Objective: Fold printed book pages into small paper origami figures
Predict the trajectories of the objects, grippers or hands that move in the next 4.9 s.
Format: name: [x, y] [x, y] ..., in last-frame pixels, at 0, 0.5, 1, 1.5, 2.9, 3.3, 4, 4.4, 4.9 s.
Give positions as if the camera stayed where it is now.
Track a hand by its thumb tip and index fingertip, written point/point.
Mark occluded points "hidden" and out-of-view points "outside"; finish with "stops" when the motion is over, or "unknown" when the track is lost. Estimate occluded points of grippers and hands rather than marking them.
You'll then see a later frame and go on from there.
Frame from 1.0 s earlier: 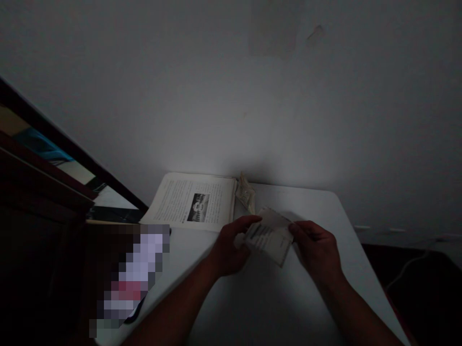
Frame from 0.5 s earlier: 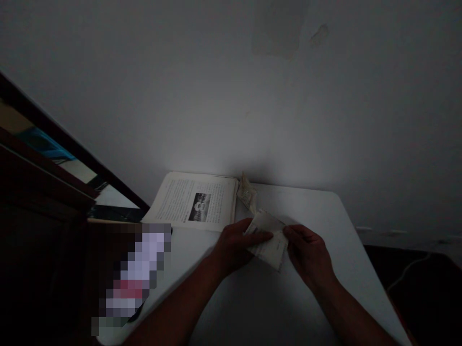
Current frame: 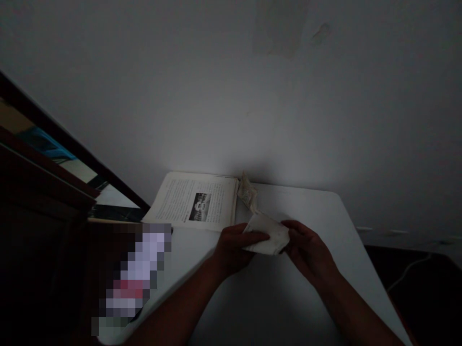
folded printed book page: [267, 235] [266, 230] [266, 232] [276, 224] [267, 239] [267, 242] [268, 241] [269, 240] [270, 251]
left hand: [265, 246]/[270, 241] [267, 243]/[269, 240] [269, 247]/[271, 243] [260, 235]/[260, 234] [258, 234]/[260, 235] [259, 235]/[257, 236] [259, 237]/[251, 233] [259, 234]/[249, 229] [270, 248]/[265, 246]
right hand: [291, 231]/[285, 224] [286, 246]/[290, 234] [287, 247]/[289, 242] [298, 233]/[298, 232] [287, 241]/[289, 243] [289, 243]/[290, 246] [291, 240]/[294, 241] [291, 237]/[308, 233] [289, 244]/[303, 239]

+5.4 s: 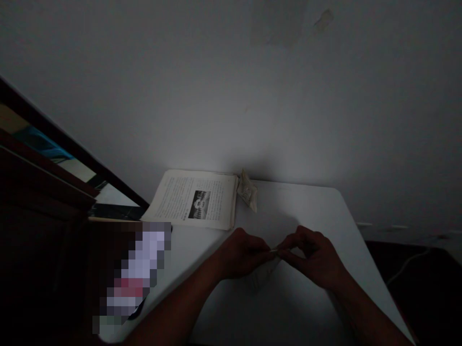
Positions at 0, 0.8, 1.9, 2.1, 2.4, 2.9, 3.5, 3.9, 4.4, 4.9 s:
folded printed book page: [264, 268] [261, 279] [264, 281] [263, 280] [264, 278] [265, 275] [264, 271] [264, 268] [263, 265] [260, 260]
left hand: [273, 256]/[272, 262] [271, 264]/[258, 270] [274, 257]/[264, 263] [273, 254]/[263, 262] [273, 252]/[263, 259] [271, 248]/[264, 256] [270, 244]/[262, 254] [270, 242]/[262, 254] [268, 239]/[260, 250] [265, 235]/[260, 244]
right hand: [278, 253]/[284, 251] [274, 257]/[293, 249] [272, 252]/[284, 271] [275, 255]/[286, 275] [269, 261]/[284, 272] [266, 261]/[281, 276] [265, 259]/[278, 280] [264, 260]/[278, 279] [264, 261]/[280, 282] [276, 247]/[273, 244]

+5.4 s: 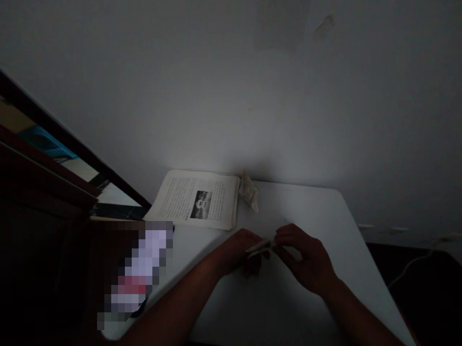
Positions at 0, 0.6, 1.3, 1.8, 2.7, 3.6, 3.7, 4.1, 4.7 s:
folded printed book page: [260, 247] [267, 229] [270, 231] [272, 234] [270, 241] [268, 246] [268, 244] [267, 243] [269, 253]
left hand: [268, 241]/[266, 255] [272, 236]/[270, 248] [268, 237]/[275, 252] [268, 239]/[271, 256] [267, 238]/[257, 255] [270, 238]/[267, 250] [269, 239]/[267, 248] [270, 243]/[268, 247] [275, 250]/[276, 251]

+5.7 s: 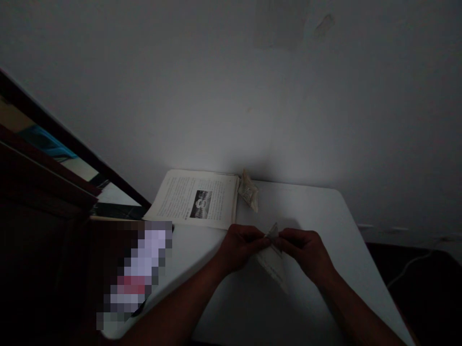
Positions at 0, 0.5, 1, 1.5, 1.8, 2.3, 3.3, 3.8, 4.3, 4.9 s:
folded printed book page: [272, 259] [272, 263] [273, 266] [272, 271] [271, 274] [268, 276] [253, 234] [260, 229] [260, 231] [264, 236]
left hand: [271, 242]/[269, 246] [272, 241]/[270, 247] [273, 241]/[272, 248] [273, 244]/[272, 250] [275, 246]/[274, 253] [272, 247]/[271, 254] [235, 211]/[255, 217] [258, 221]/[259, 221] [260, 224]/[260, 225] [263, 227]/[263, 228]
right hand: [274, 244]/[275, 244] [274, 243]/[275, 246] [274, 240]/[275, 245] [274, 240]/[275, 245] [274, 241]/[275, 246] [273, 238]/[274, 245] [271, 252]/[268, 241] [281, 234]/[275, 226] [280, 232]/[271, 226] [282, 236]/[272, 245]

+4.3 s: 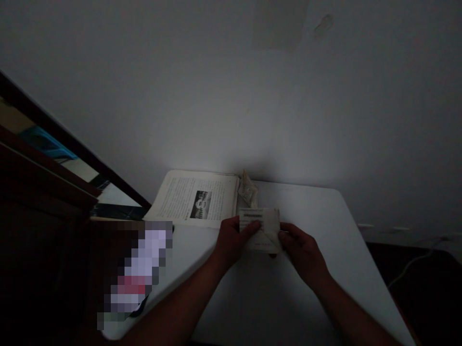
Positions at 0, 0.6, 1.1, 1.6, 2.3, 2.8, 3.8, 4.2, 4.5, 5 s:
folded printed book page: [260, 231] [264, 236] [266, 238] [270, 236] [272, 239] [275, 249] [271, 241] stops
left hand: [260, 224]/[260, 225] [263, 227]/[263, 229] [266, 230]/[266, 231] [273, 257]/[270, 232] [275, 261]/[272, 229] [272, 268]/[271, 232] [266, 263]/[268, 255] [271, 263]/[267, 249] [270, 265]/[266, 245] [270, 269]/[269, 238]
right hand: [280, 232]/[271, 226] [282, 236]/[272, 245] [271, 251]/[264, 244] [274, 248]/[267, 241] [282, 256]/[271, 243] [285, 246]/[281, 234] [280, 258]/[281, 249] [282, 264]/[286, 247] [280, 263]/[284, 245] [280, 264]/[279, 246]

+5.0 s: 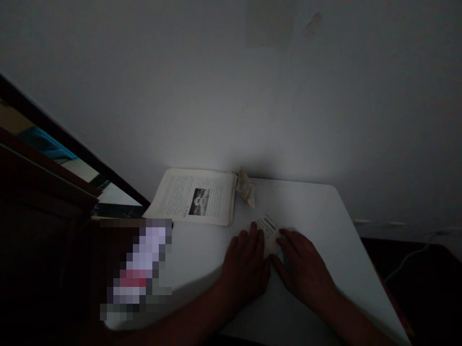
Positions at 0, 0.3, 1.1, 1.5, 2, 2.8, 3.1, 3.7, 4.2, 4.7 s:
folded printed book page: [269, 236] [268, 233] [269, 235] [268, 234] [273, 243] [272, 263] [274, 265] [272, 258] [274, 249] [263, 234]
left hand: [266, 262]/[265, 233] [268, 260]/[269, 232] [270, 250]/[271, 221] [271, 245]/[270, 217] [269, 250]/[264, 224] [273, 241]/[260, 249] [274, 245]/[262, 252] [269, 238]/[256, 248] [266, 229]/[265, 238] [256, 217]/[257, 221]
right hand: [276, 257]/[275, 240] [274, 256]/[270, 232] [273, 244]/[267, 220] [270, 234]/[263, 215] [271, 222]/[270, 220] [271, 230]/[274, 235] [270, 231]/[272, 238] [272, 227]/[274, 238] [276, 222]/[275, 232] [277, 227]/[276, 223]

